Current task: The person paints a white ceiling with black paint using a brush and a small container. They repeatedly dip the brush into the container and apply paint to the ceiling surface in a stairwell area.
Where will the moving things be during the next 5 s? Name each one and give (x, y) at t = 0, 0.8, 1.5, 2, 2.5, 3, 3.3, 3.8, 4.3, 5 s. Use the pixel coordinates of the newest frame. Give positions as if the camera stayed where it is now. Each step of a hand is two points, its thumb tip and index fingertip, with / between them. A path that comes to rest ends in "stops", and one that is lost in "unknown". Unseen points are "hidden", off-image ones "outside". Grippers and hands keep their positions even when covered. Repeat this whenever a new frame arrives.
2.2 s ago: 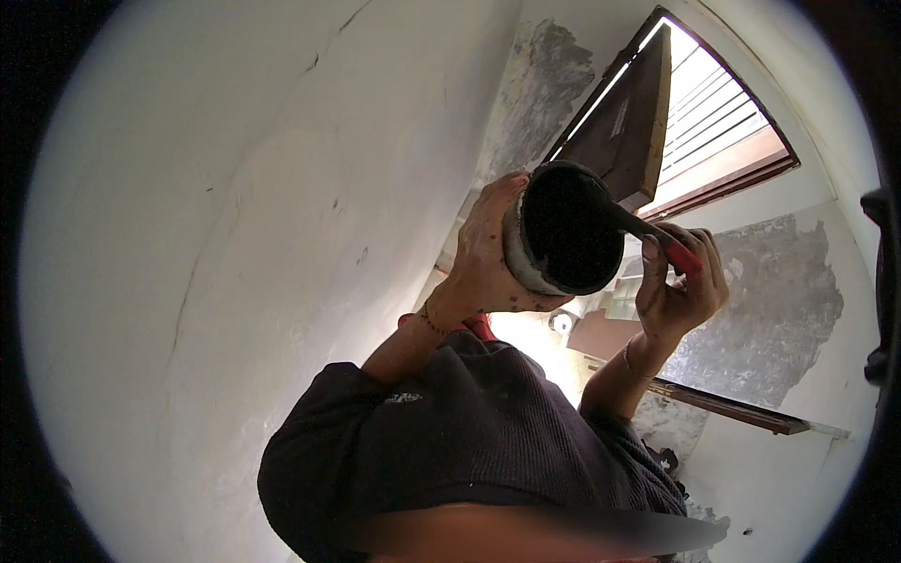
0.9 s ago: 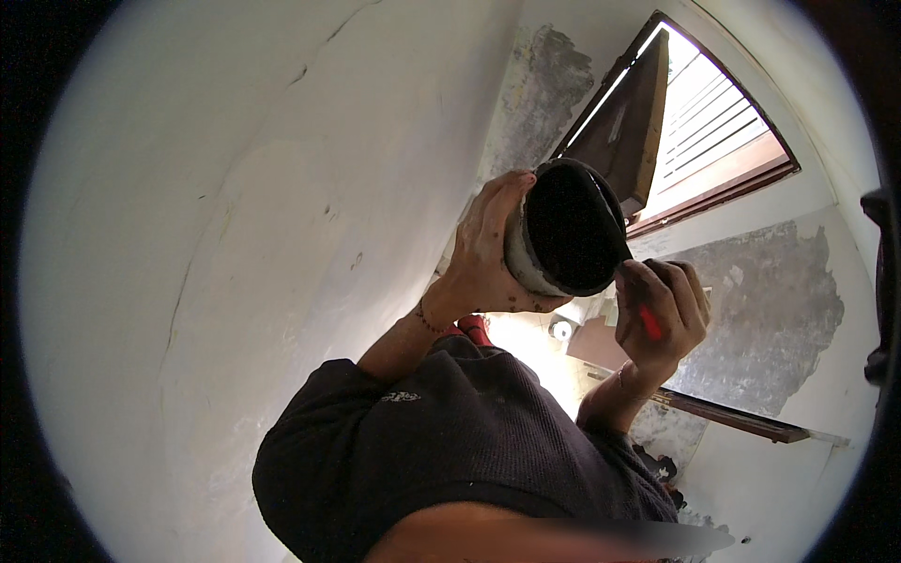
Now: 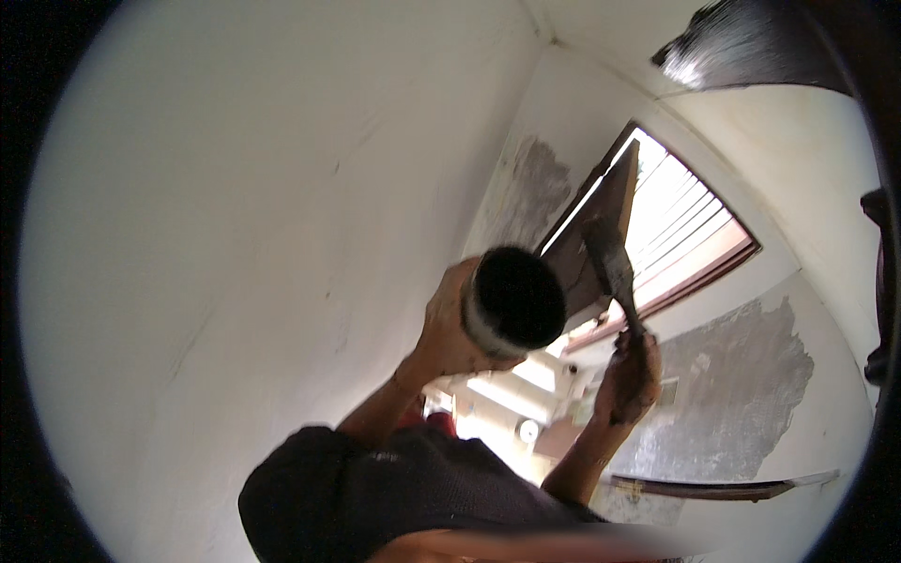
small paint container: (512, 303) (430, 333) (414, 329) (427, 333) stops
paintbrush with red-tipped handle: (619, 286) (740, 37) (693, 26) (706, 29) outside (730, 2) outside hidden (704, 17) (712, 8)
left hand: (519, 361)/(472, 254) (451, 388)/(372, 301) (437, 383)/(359, 298) (446, 390)/(376, 297) (445, 393)/(382, 296) (440, 395)/(372, 305) (441, 397)/(369, 304) (444, 402)/(378, 305) (445, 400)/(377, 305) (440, 394)/(371, 301)
right hand: (653, 339)/(642, 323) (716, 96)/(712, 88) (672, 55)/(669, 61) (693, 58)/(682, 70) (689, 60)/(687, 56) (707, 22)/(684, 26) (739, 25)/(709, 26) (742, 25)/(712, 24) (684, 52)/(667, 60) (688, 37)/(667, 45)

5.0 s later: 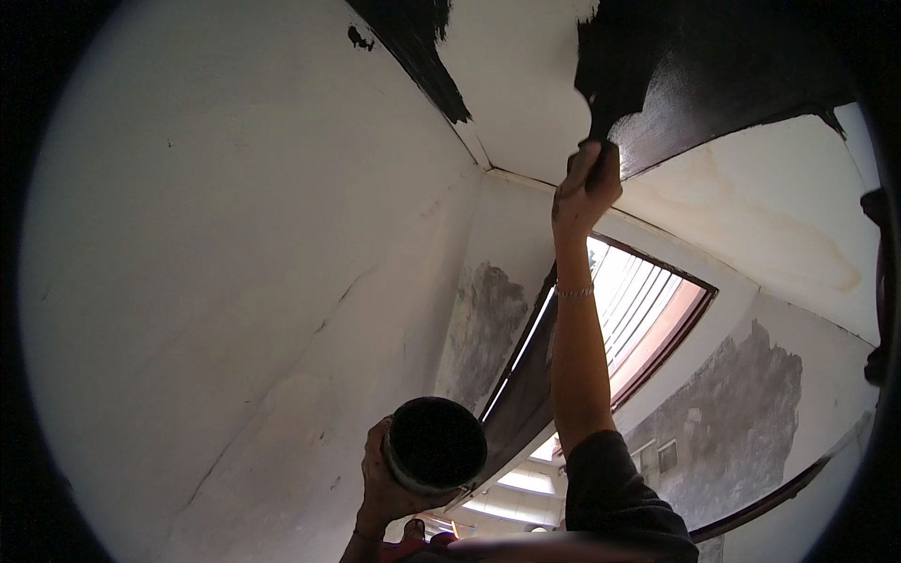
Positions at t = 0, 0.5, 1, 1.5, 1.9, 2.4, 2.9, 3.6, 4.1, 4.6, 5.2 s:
paintbrush with red-tipped handle: (605, 110) (588, 138) (561, 180) (613, 108) (617, 119) (580, 164) (651, 108) (579, 124) (579, 168) (604, 126) (599, 136)
right hand: (591, 147)/(578, 158) (577, 169)/(565, 180) (553, 200)/(540, 215) (613, 125)/(592, 131) (601, 154)/(577, 173) (575, 179)/(557, 195) (639, 141)/(605, 178) (572, 162)/(558, 186) (570, 191)/(557, 208) (600, 149)/(572, 175) (588, 159)/(575, 184)

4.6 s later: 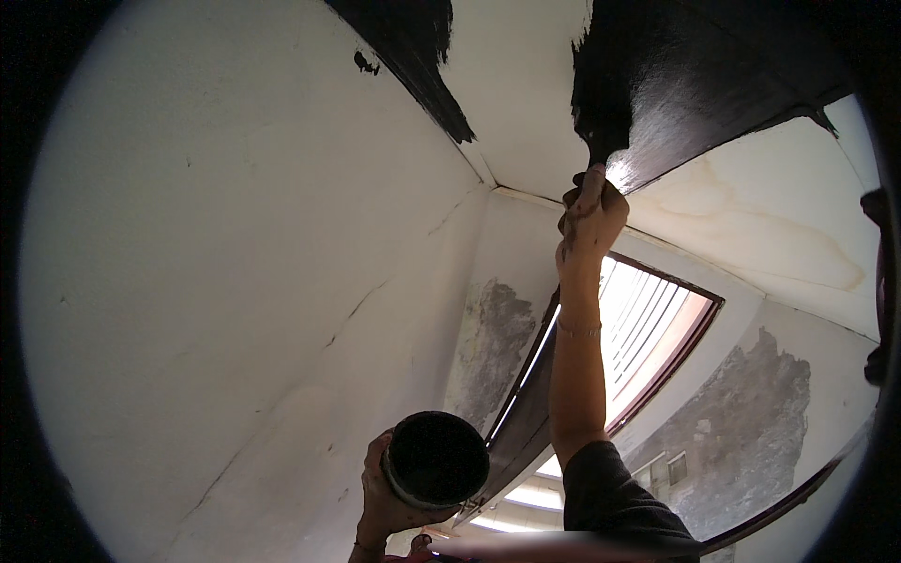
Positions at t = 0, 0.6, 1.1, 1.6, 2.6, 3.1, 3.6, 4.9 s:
small paint container: (436, 460) (445, 463) (458, 449) (501, 465) (519, 444) (528, 436) (530, 435) (590, 498)
paintbrush with red-tipped handle: (601, 141) (598, 151) (528, 413) (532, 461) (516, 444) (523, 420) (530, 414) (584, 533)
brown wooden door: (528, 415) (528, 415) (528, 415) (528, 415) (618, 360) (614, 370) (608, 369) (603, 380)
left hand: (457, 505)/(386, 435) (465, 515)/(396, 439) (471, 488)/(411, 427) (507, 507)/(471, 435) (518, 478)/(486, 401) (520, 466)/(505, 381) (522, 457)/(517, 378) (563, 496)/(585, 423)
right hand: (598, 164)/(571, 190) (587, 174)/(576, 199) (558, 428)/(576, 438) (542, 470)/(561, 465) (569, 387)/(590, 371) (575, 392)/(588, 381) (578, 388)/(587, 377) (555, 544)/(608, 509)

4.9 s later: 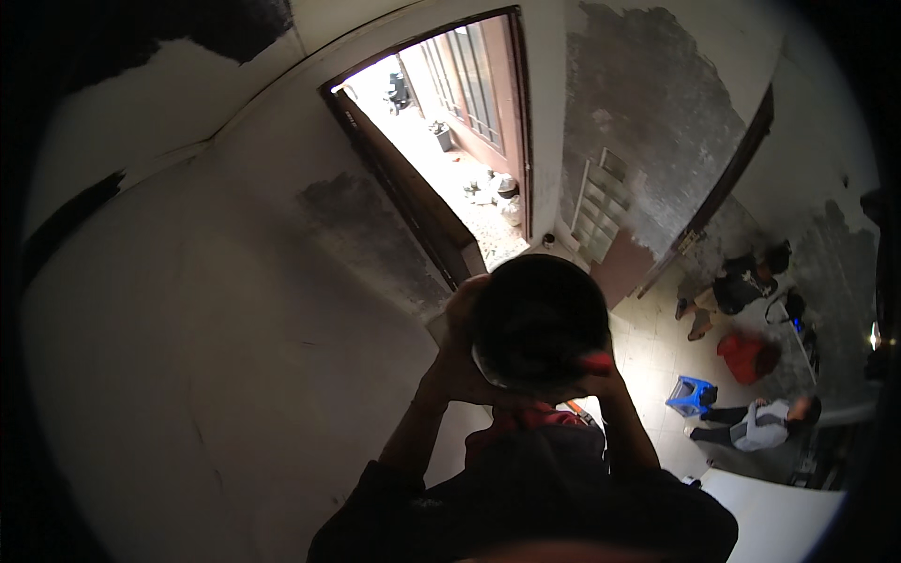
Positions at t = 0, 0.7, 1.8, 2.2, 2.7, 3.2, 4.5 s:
small paint container: (541, 327) (621, 313) (643, 302) (659, 310) (666, 302) (672, 302) (637, 270)
paintbrush with red-tipped handle: (570, 365) (649, 337) (681, 330) (711, 340) (714, 333) (716, 336) (688, 286)
brown wooden door: (427, 211) (422, 204) (429, 199) (450, 214) (466, 227) (470, 207) (431, 198)
left hand: (508, 361)/(455, 266) (505, 214)/(490, 199) (502, 207)/(489, 203) (511, 197)/(499, 196) (520, 187)/(509, 189) (531, 172)/(516, 173) (511, 179)/(507, 183)
right hand: (556, 389)/(573, 307) (593, 380)/(618, 326) (614, 359)/(634, 315) (634, 361)/(646, 325) (640, 356)/(653, 319) (638, 358)/(650, 322) (620, 320)/(640, 270)

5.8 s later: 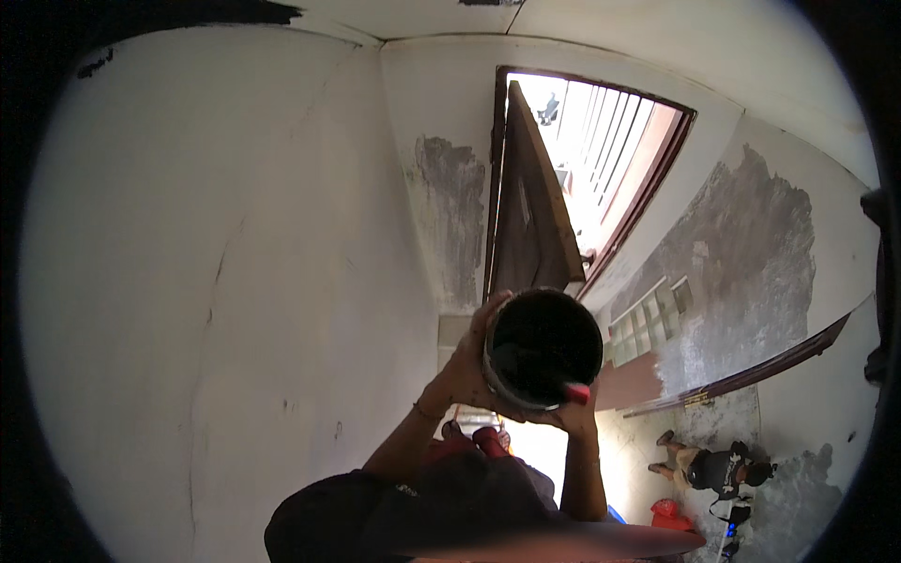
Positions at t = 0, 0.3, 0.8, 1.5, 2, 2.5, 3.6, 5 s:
small paint container: (542, 350) (525, 347) (499, 361) (482, 360) (481, 357) (490, 356) (482, 349) (349, 373)
paintbrush with red-tipped handle: (556, 384) (551, 382) (515, 381) (518, 346) (510, 365) (530, 352) (525, 354) (471, 85)
left hand: (518, 421)/(499, 294) (508, 413)/(474, 312) (503, 419)/(465, 334) (494, 411)/(452, 329) (490, 407)/(450, 327) (496, 411)/(461, 325) (488, 401)/(446, 315) (378, 431)/(304, 360)
right hand: (521, 416)/(572, 343) (512, 416)/(556, 332) (518, 396)/(530, 367) (516, 345)/(529, 333) (518, 381)/(522, 359) (529, 363)/(535, 351) (541, 392)/(533, 379) (494, 104)/(479, 101)

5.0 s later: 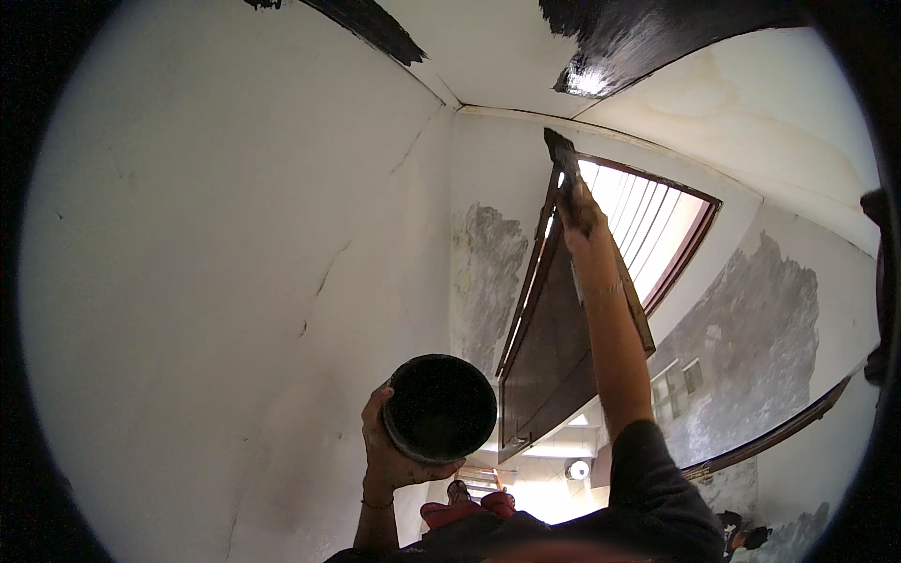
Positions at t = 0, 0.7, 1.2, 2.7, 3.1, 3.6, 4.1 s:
small paint container: (439, 408) (401, 435) (401, 452) (399, 465) (402, 469) stops
paintbrush with red-tipped handle: (567, 163) (553, 101) (551, 112) (547, 105) (561, 101) (561, 81) (556, 97)
left hand: (457, 468)/(393, 389) (385, 460)/(342, 400) (358, 456)/(337, 411) (338, 454)/(358, 430) (336, 457)/(353, 436) (335, 458)/(350, 441) (336, 460)/(350, 447)
right hand: (584, 184)/(570, 179) (568, 105)/(561, 102) (560, 117)/(555, 114) (553, 119)/(550, 113) (562, 133)/(552, 132) (555, 104)/(539, 116) (552, 107)/(540, 122)

